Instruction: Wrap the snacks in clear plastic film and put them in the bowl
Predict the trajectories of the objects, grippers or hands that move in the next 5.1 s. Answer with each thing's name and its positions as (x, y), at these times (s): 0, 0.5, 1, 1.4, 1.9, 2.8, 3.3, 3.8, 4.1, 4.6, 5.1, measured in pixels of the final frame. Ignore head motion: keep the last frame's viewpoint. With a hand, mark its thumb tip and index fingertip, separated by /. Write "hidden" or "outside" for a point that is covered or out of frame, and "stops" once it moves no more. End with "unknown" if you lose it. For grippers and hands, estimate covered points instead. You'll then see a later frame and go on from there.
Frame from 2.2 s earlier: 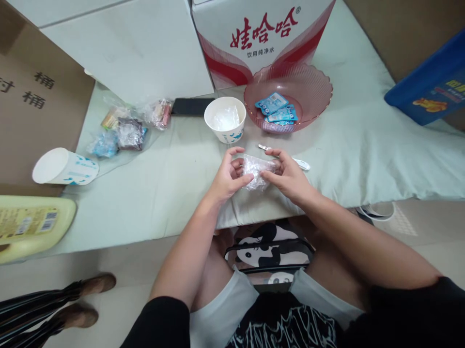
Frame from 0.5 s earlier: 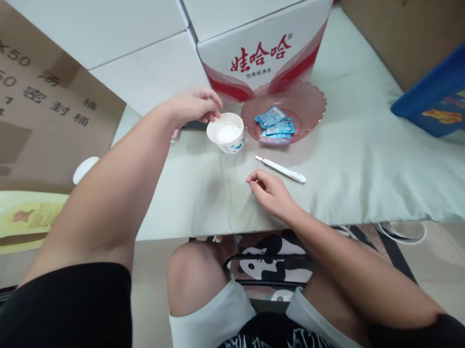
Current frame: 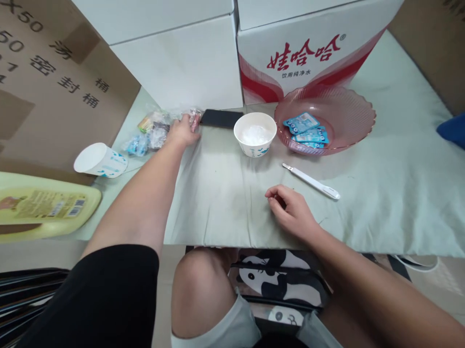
red and beige snack packets: (193, 121) (191, 135) (266, 176) (277, 182) (268, 183) (276, 191) (253, 173) (255, 171) (258, 169) (255, 170) (277, 185)
clear plastic film: (188, 116) (187, 130) (281, 159) (279, 176) (270, 179) (278, 187) (258, 174) (262, 171) (264, 170) (262, 171) (275, 180)
small white knife: (311, 181) (311, 181) (311, 181) (311, 181) (311, 181) (311, 181) (307, 177) (298, 186) (284, 187) (310, 176) (335, 190)
left hand: (203, 129)/(194, 126) (194, 135)/(188, 135) (245, 175)/(243, 171) (263, 177)/(260, 170) (268, 184)/(259, 166) (276, 190)/(270, 180) (262, 181)/(246, 175) (265, 182)/(245, 163) (271, 182)/(249, 161) (261, 179)/(239, 162) (262, 182)/(247, 166)
right hand: (270, 200)/(266, 201) (272, 202)/(268, 202) (294, 181)/(280, 167) (284, 190)/(288, 182) (277, 191)/(275, 189) (288, 194)/(274, 190) (302, 187)/(297, 172) (295, 191)/(290, 196) (281, 198)/(279, 203) (312, 182)/(306, 179) (297, 202)/(292, 173)

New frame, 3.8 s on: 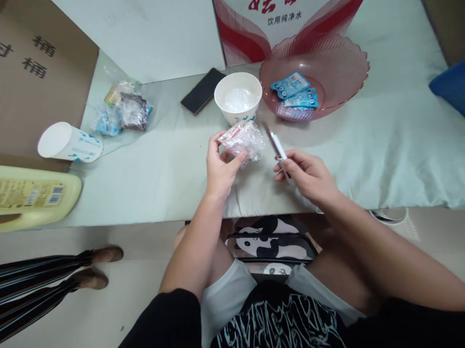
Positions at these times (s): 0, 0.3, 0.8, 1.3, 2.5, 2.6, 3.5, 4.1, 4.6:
red and beige snack packets: (238, 141) (241, 139) (237, 140) (262, 156) (265, 162) (265, 162) (265, 162) (260, 166) (277, 154)
clear plastic film: (244, 140) (246, 138) (244, 140) (259, 150) (260, 162) (259, 161) (263, 165) (251, 182) (251, 178)
small white knife: (280, 152) (264, 154) (287, 144) (298, 144) stops
left hand: (248, 152)/(227, 135) (253, 150)/(231, 132) (243, 148)/(220, 133) (246, 153)/(230, 137) (229, 147)/(223, 154) (233, 148)/(228, 151) (233, 166)/(227, 174) (238, 163)/(231, 170) (229, 141)/(225, 150)
right hand: (278, 158)/(274, 165) (264, 167)/(264, 174) (297, 150)/(291, 148) (281, 171)/(276, 141) (302, 155)/(292, 152) (297, 159)/(286, 157) (293, 170)/(284, 166) (268, 178)/(259, 151) (272, 169)/(271, 142)

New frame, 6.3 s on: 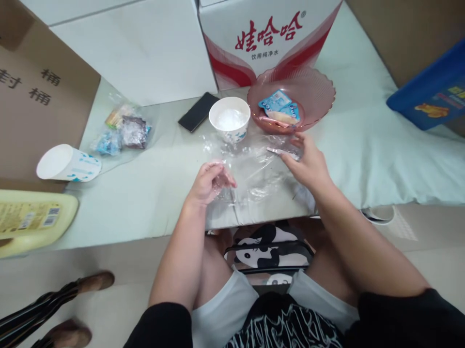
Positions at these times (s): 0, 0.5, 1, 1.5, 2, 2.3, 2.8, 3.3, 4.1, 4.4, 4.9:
clear plastic film: (254, 174) (252, 183) (256, 178) (257, 176) (253, 182) (254, 191) (255, 184) (256, 169) (254, 191) (256, 177) (259, 187)
left hand: (228, 163)/(223, 176) (207, 176)/(198, 191) (211, 151)/(204, 164) (214, 166)/(203, 152) (215, 172)/(204, 176) (211, 169)/(203, 176) (206, 154)/(205, 164) (217, 157)/(204, 153) (212, 151)/(222, 140) (251, 170)/(250, 170) (244, 173)/(239, 176)
right hand: (281, 154)/(290, 134) (281, 171)/(279, 147) (301, 156)/(293, 157) (295, 155)/(296, 138) (290, 166)/(289, 168) (291, 170)/(291, 179) (284, 170)/(287, 157) (290, 164)/(293, 152) (257, 187)/(264, 188) (265, 175)/(262, 168) (277, 162)/(274, 149)

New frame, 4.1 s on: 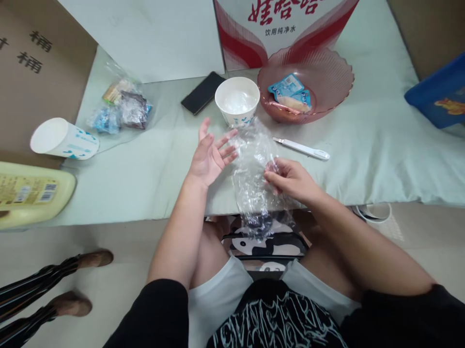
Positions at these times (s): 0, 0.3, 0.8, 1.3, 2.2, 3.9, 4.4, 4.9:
clear plastic film: (256, 179) (259, 166) (262, 175) (263, 175) (264, 157) hidden hidden hidden
dark brown snack packets: (134, 109) (134, 109) (134, 109) (134, 109) (134, 109) (134, 109) (131, 110) (206, 124)
clear plastic film: (133, 106) (133, 106) (133, 106) (133, 106) (133, 106) (133, 106) (128, 103) (194, 75)
left hand: (217, 133)/(227, 123) (255, 158)/(254, 158) (248, 160)/(243, 163) (255, 161)/(252, 158) (267, 172)/(265, 163) (231, 158)/(238, 162) unknown
right hand: (260, 175)/(267, 177) (269, 163)/(266, 157) (283, 150)/(281, 137) (268, 160)/(274, 164) (261, 167)/(262, 164) (154, 135)/(131, 123) (140, 136)/(132, 126) (207, 155)/(213, 147)

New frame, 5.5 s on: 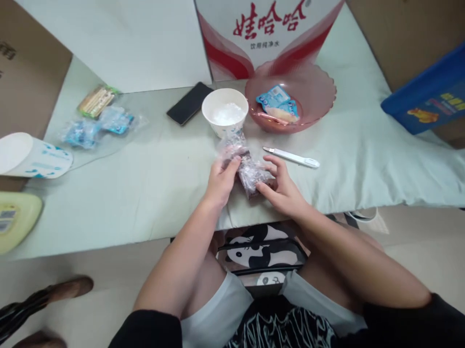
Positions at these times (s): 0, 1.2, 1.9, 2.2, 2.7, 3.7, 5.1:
dark brown snack packets: (251, 174) (262, 163) (232, 152) (234, 153) (237, 156) (250, 174) (253, 178)
clear plastic film: (246, 166) (262, 163) (233, 150) (234, 151) (238, 153) (248, 168) (250, 188)
small white knife: (292, 158) (292, 158) (285, 155) (273, 161) (258, 169) (274, 159) (281, 162)
left hand: (240, 155)/(239, 148) (250, 183)/(248, 154) (240, 161)/(226, 148) (244, 164)/(229, 150) (246, 167)/(234, 152) (247, 175)/(234, 154) (237, 209)/(238, 210)
right hand: (254, 187)/(259, 160) (262, 175)/(262, 172) (294, 162)/(290, 155) (279, 170)/(270, 177) (265, 180)/(261, 188) (278, 170)/(268, 155) (282, 198)/(278, 207)

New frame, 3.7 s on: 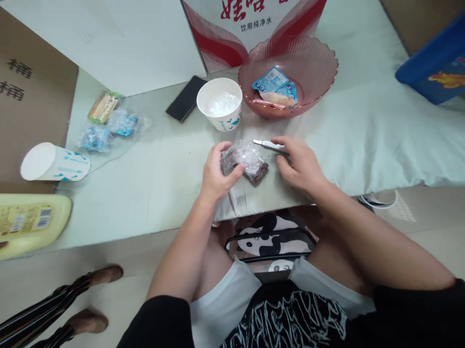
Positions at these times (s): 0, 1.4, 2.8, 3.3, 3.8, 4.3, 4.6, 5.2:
dark brown snack packets: (246, 163) (250, 167) (250, 167) (267, 161) (338, 118) (303, 82) (301, 83) (295, 86)
clear plastic film: (246, 158) (247, 177) (252, 175) (249, 177) (259, 171) (248, 157) (232, 149) (229, 180)
left hand: (243, 165)/(230, 145) (235, 198)/(237, 199) (231, 166)/(228, 166) (223, 152)/(218, 157) (223, 156)/(220, 160) (227, 155)/(224, 160) (226, 157)/(224, 162) (235, 182)/(233, 188)
right hand: (277, 157)/(266, 143) (280, 185)/(278, 194) (266, 173)/(258, 166) (259, 175)/(257, 158) (312, 122)/(314, 122) (287, 78)/(305, 65) (274, 82)/(271, 70) (247, 153)/(216, 143)

